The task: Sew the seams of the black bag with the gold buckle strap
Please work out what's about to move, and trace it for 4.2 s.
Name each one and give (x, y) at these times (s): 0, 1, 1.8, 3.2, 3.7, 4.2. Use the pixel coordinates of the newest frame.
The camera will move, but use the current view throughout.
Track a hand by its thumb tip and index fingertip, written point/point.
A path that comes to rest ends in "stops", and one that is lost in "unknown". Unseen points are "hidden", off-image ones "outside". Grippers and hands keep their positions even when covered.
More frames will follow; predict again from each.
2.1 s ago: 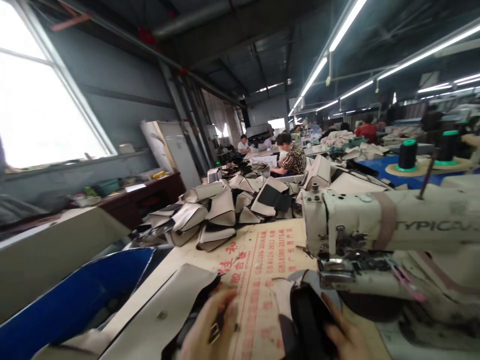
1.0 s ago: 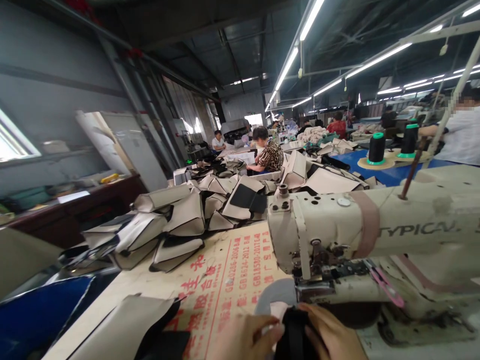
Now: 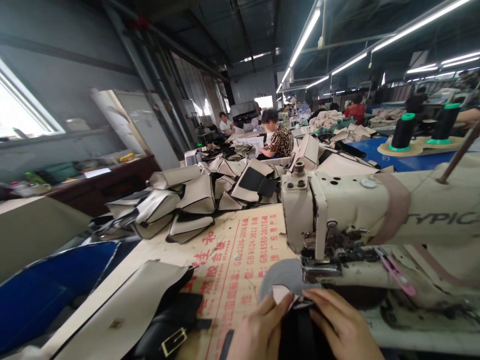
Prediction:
black and beige bag with gold buckle strap: (299, 328) (298, 337) (301, 335) (263, 294) (260, 288) (251, 296)
left hand: (278, 324)/(296, 301) (290, 307)/(302, 303) (294, 295)/(291, 306) (301, 246)/(294, 245) unknown
right hand: (315, 313)/(304, 297) (306, 312)/(312, 325) (302, 300)/(296, 299) (306, 274)/(295, 278) (307, 268)/(298, 273) (307, 272)/(297, 274)

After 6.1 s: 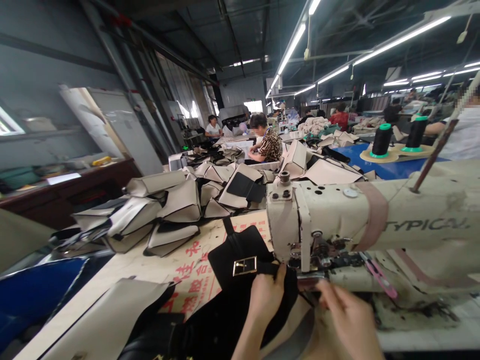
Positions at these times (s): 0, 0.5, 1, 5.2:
black and beige bag with gold buckle strap: (240, 305) (238, 313) (237, 314) (200, 298)
left hand: (282, 265)/(287, 268) (282, 266)/(287, 270) (282, 267)/(287, 271) (252, 264)/(244, 251)

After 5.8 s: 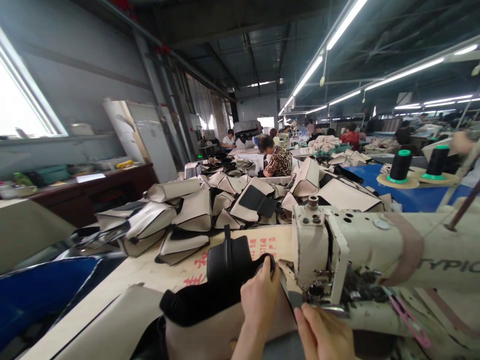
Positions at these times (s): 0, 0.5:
black and beige bag with gold buckle strap: (223, 305) (196, 317)
left hand: (276, 268)/(271, 258) (238, 303)/(238, 282)
right hand: (303, 312)/(301, 305) (294, 357)/(285, 316)

